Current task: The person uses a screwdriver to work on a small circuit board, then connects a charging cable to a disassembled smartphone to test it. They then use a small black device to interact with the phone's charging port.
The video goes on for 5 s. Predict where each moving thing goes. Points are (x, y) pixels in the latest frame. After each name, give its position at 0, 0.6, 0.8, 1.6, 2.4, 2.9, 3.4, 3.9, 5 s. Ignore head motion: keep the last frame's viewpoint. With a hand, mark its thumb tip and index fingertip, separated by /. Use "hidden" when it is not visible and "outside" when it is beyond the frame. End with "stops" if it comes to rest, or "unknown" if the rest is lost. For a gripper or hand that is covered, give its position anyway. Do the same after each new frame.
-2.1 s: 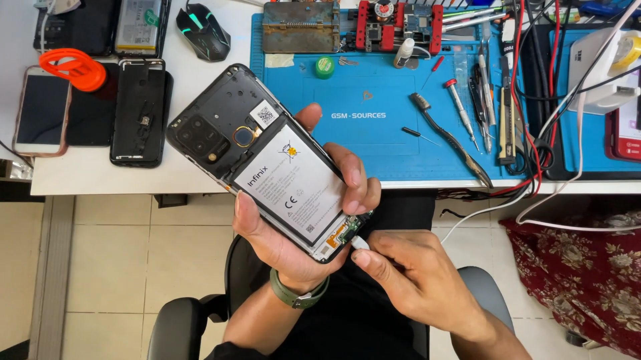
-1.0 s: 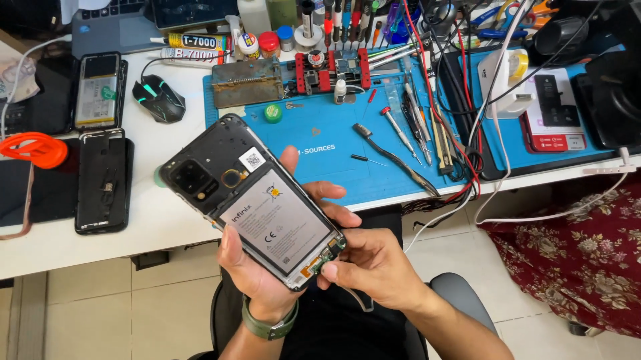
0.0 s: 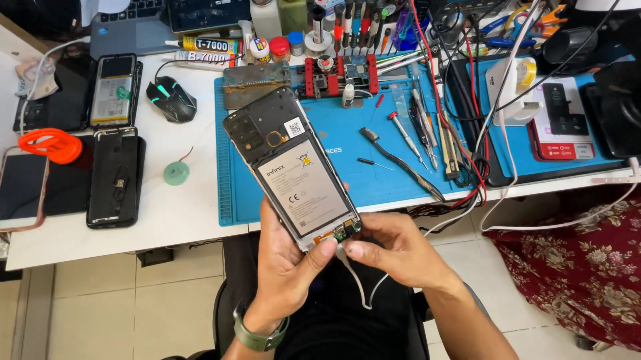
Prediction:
disassembled Infinix smartphone: (292, 170) (268, 193) (273, 180) (291, 125) (113, 242) (79, 258) (143, 241) outside (199, 165)
white charging cable: (347, 264) (394, 258) (312, 269) (306, 230) (204, 308) (185, 338) outside outside (261, 256)
left hand: (333, 240)/(296, 177) (241, 204)/(281, 161) (238, 176)/(303, 145) (254, 117)/(319, 109) (66, 254)/(121, 209) (47, 269)/(81, 255) (105, 239)/(138, 224) outside/(24, 297) (154, 167)/(238, 141)
right hand: (350, 246)/(332, 232) (300, 269)/(304, 245) (333, 271)/(326, 255) (373, 173)/(366, 161) (352, 90)/(339, 86) unknown

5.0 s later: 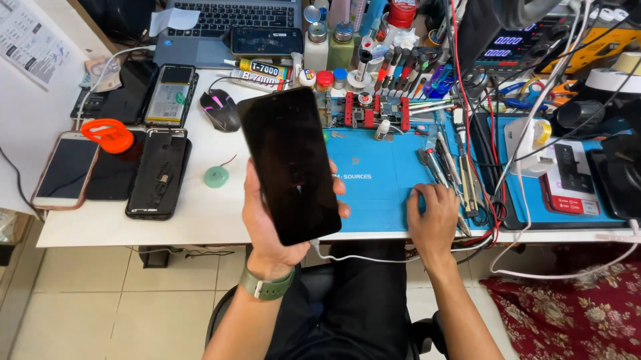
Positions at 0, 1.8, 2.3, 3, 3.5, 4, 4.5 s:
disassembled Infinix smartphone: (290, 166) (321, 193) (318, 196) stops
white charging cable: (324, 256) hidden (379, 208) stops
small black speaker module: (162, 184) (162, 184) (162, 184) (164, 183) (249, 168) (332, 153) (335, 161)
left hand: (254, 163)/(325, 151) (308, 207)/(296, 201) (266, 231)/(278, 215) (168, 189)/(156, 183) (277, 177)/(279, 172) (328, 147)/(333, 149) (327, 152)/(328, 155)
right hand: (417, 192)/(417, 190) (365, 209)/(359, 189) (358, 200)/(345, 180) (381, 196)/(373, 188) (376, 182)/(365, 178) (334, 156)/(337, 160) (337, 171)/(340, 164)

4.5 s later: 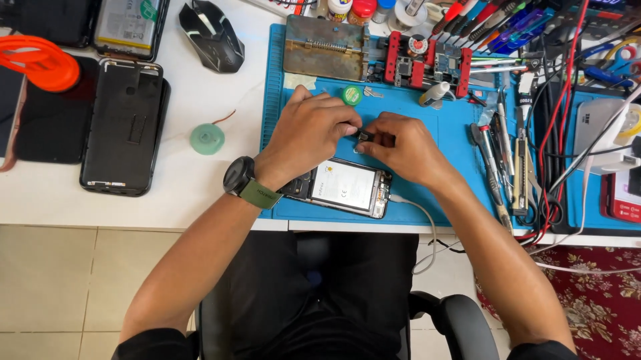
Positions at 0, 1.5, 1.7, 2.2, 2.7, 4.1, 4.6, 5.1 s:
small black speaker module: (363, 135) (367, 119) (362, 123) (433, 169) (474, 184) (389, 193) (387, 193) (385, 187)
left hand: (356, 125)/(357, 129) (355, 116)/(361, 102) (358, 121)/(365, 101) (415, 174)/(417, 138) (392, 209)/(381, 189) (391, 218)/(379, 196) (383, 216)/(379, 208) (380, 215)/(379, 208)
right hand: (361, 146)/(365, 137) (383, 107)/(372, 120) (371, 119)/(369, 128) (414, 177)/(426, 165) (481, 175)/(484, 187) (389, 187)/(388, 170) stops

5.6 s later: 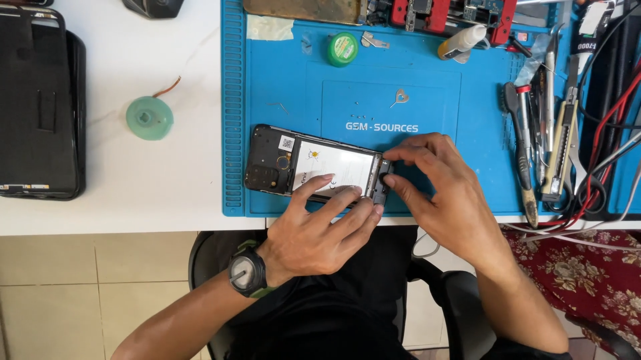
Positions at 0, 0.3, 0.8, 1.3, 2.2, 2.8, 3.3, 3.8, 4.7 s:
disassembled Infinix smartphone: (317, 167) (316, 168) (322, 174) (327, 178) (324, 173) (321, 172) stops
small black speaker module: (382, 182) (378, 184) (370, 198) (361, 214) (395, 182) (382, 188) (383, 189) (384, 186) (387, 174)
left hand: (372, 219)/(377, 208) (372, 210)/(373, 211) (375, 211)/(366, 218) (340, 196)/(336, 204) (362, 214)/(370, 212) (365, 209)/(361, 214) (368, 207)/(363, 214) (378, 220)/(381, 209) (390, 228)/(383, 214)
right hand: (389, 181)/(386, 156) (383, 184)/(378, 153) (425, 171)/(416, 151) (378, 233)/(377, 188) (412, 175)/(409, 155) (386, 183)/(372, 159) (385, 193)/(377, 157) (384, 194)/(378, 156) (422, 176)/(388, 173)

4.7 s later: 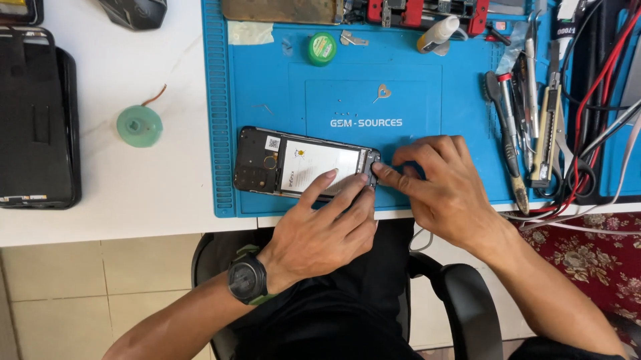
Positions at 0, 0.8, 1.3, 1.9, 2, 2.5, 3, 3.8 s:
silver screwdriver with red cap: (511, 110) (511, 110) (496, 96) (413, 104) (409, 104) (449, 150) (440, 146) (432, 158)
left hand: (377, 221)/(369, 207) (374, 208)/(367, 203) (377, 215)/(368, 199) stops
right hand: (406, 169)/(372, 167) (427, 164)/(399, 147) (502, 106)/(508, 98) (420, 94)/(459, 47) (417, 94)/(454, 48) (460, 142)/(487, 106) (453, 137)/(477, 109) (426, 153)/(449, 120)

